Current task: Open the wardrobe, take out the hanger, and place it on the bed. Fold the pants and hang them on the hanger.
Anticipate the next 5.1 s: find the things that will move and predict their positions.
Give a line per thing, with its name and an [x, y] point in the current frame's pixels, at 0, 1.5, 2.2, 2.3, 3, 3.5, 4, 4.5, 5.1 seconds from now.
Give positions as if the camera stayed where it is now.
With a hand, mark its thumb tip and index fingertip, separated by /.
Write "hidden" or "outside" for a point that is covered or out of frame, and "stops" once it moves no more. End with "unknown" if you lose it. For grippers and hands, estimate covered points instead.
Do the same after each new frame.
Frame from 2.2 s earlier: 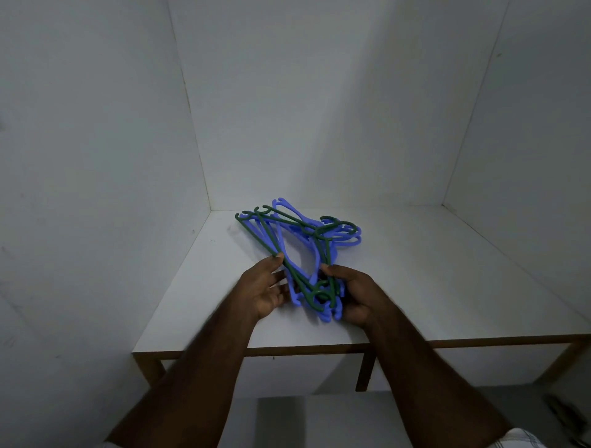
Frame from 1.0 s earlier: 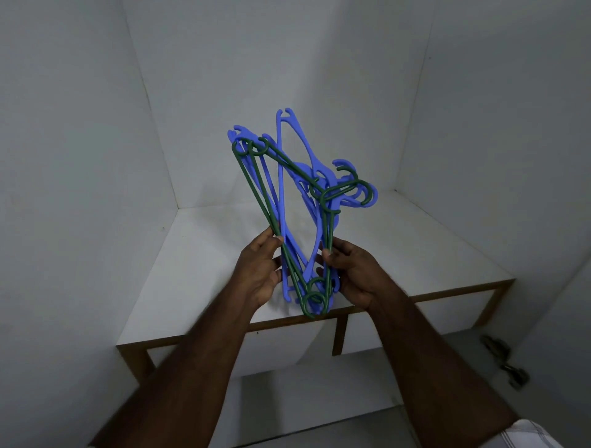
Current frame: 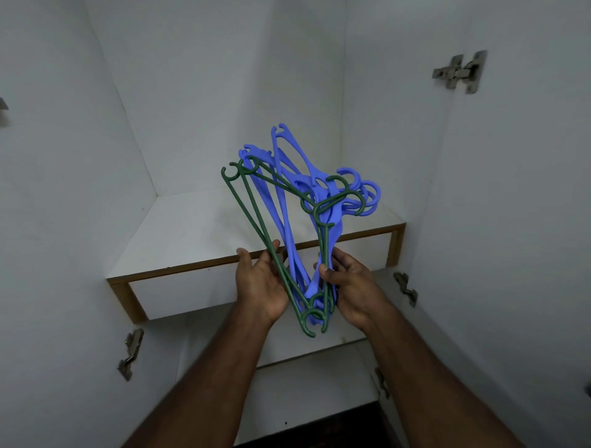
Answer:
bunch of blue and green hangers: [300, 214] outside hidden hidden hidden hidden hidden hidden hidden
left hand: [242, 247]/[283, 243] outside unknown

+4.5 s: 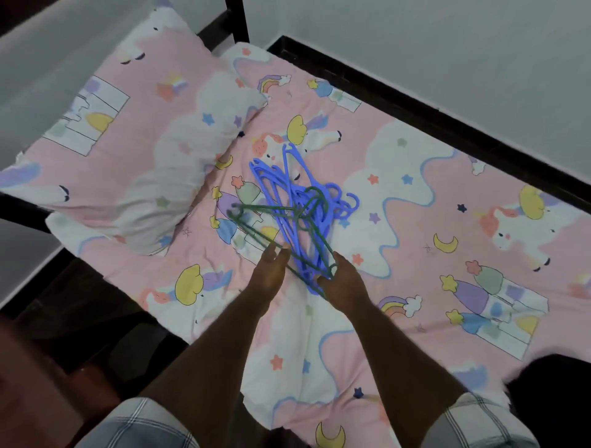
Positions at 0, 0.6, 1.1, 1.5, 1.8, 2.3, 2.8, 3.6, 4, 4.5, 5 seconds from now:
bunch of blue and green hangers: [295, 212] [300, 230] stops
navy striped pants: hidden outside outside outside outside outside [556, 406] [547, 408] [576, 392] [427, 346] [401, 338]
left hand: [286, 242]/[278, 240] [294, 314]/[274, 289] [447, 426]/[411, 364] outside outside outside outside outside outside [479, 422]/[453, 381] [404, 357]/[382, 331]
right hand: [321, 277]/[330, 258] [307, 346]/[331, 308] outside/[489, 417] outside outside outside outside outside outside outside [520, 356]/[507, 353]

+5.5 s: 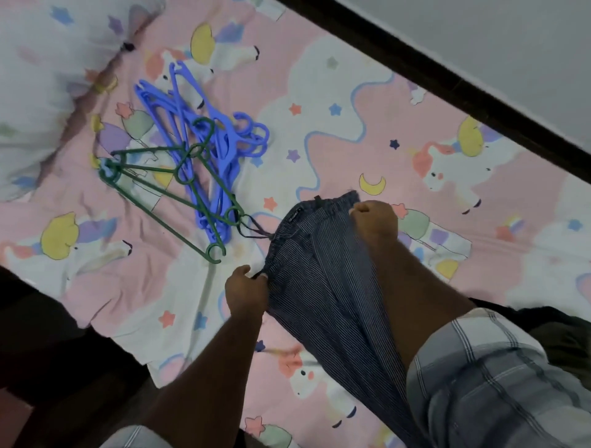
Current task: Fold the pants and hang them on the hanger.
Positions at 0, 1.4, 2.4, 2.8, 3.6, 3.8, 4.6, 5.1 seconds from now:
navy striped pants: [332, 300] outside hidden outside outside outside outside outside

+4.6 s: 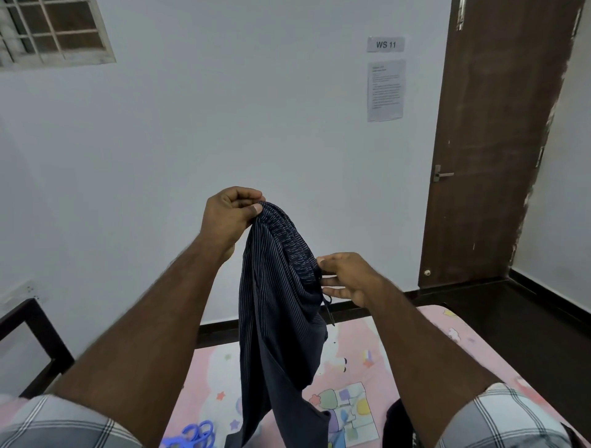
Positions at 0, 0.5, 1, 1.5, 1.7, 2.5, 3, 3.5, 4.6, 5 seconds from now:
navy striped pants: [282, 328] [277, 331] [288, 341] [290, 342] [291, 335] [297, 318] [296, 314] [289, 341] [289, 333] [292, 354]
left hand: [258, 210]/[260, 199] [250, 215]/[251, 204] [271, 223]/[272, 215] [269, 216]/[277, 218] [217, 215]/[223, 216] [190, 235]/[197, 228] [202, 225]/[197, 228] [210, 245]/[206, 250] [192, 246]/[192, 238] [226, 245]/[229, 234]
right hand: [318, 265]/[314, 265] [310, 255]/[310, 262] [281, 231]/[280, 217] [298, 225]/[294, 219] [341, 215]/[342, 207] [382, 210]/[368, 207] [367, 195]/[373, 197] [341, 234]/[343, 234] [361, 214]/[359, 212] [328, 228]/[331, 212]

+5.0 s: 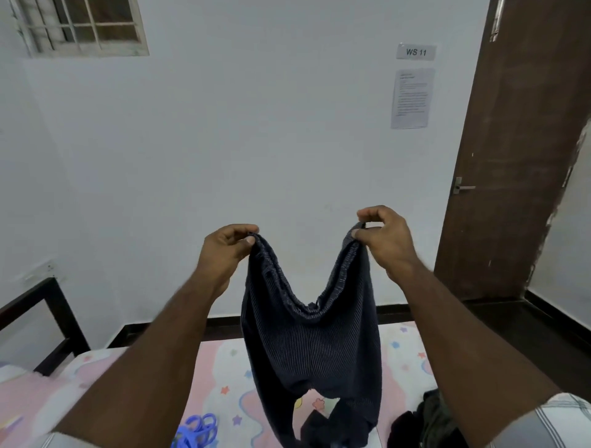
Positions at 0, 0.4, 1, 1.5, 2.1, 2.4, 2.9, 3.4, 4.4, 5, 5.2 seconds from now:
navy striped pants: [311, 356] [312, 347] [313, 347] [303, 336] [306, 282] [298, 273] [283, 285] [276, 310] [280, 334] [266, 293] [261, 421]
left hand: [252, 241]/[256, 231] [292, 239]/[298, 230] [292, 234]/[299, 227] [273, 219]/[275, 214] [230, 156]/[230, 152] [230, 122]/[231, 118] [226, 142]/[226, 139] [227, 192]/[228, 192] [246, 253]/[245, 251] [211, 253]/[211, 243] [199, 390]/[201, 381]
right hand: [355, 232]/[359, 217] [314, 238]/[313, 217] [307, 233]/[316, 216] [327, 280]/[334, 252] [319, 162]/[322, 140] [324, 135]/[328, 114] [318, 148]/[321, 133] [311, 198]/[315, 191] [309, 256]/[304, 252] [313, 255]/[306, 240] [312, 389]/[304, 369]

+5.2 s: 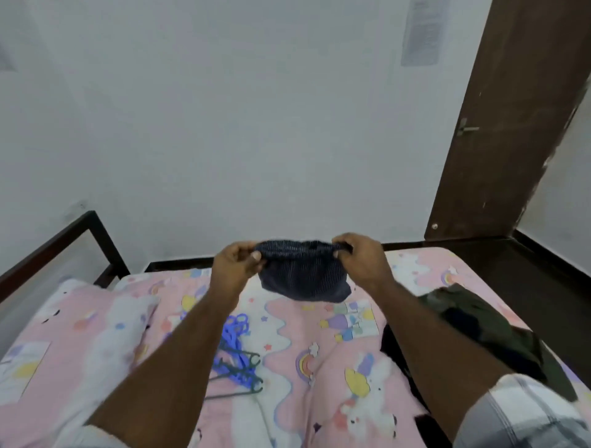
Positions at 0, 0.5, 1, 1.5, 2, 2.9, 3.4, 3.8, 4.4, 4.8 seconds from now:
navy striped pants: [304, 274] [317, 369] [314, 420] [318, 400] [319, 375] [307, 358] [310, 336] [307, 313] [305, 320] [306, 323]
left hand: [258, 256]/[260, 251] [276, 420]/[274, 413] outside outside [287, 402]/[287, 400] [273, 378]/[272, 374] [279, 327]/[280, 324] [281, 286]/[280, 285] [283, 337]/[280, 346] [282, 359]/[274, 356]
right hand: [339, 254]/[333, 243] [369, 428]/[355, 410] outside outside [368, 428]/[360, 416] [352, 388]/[347, 376] [336, 324]/[335, 317] [325, 279]/[324, 274] [330, 332]/[338, 332] [332, 353]/[341, 353]

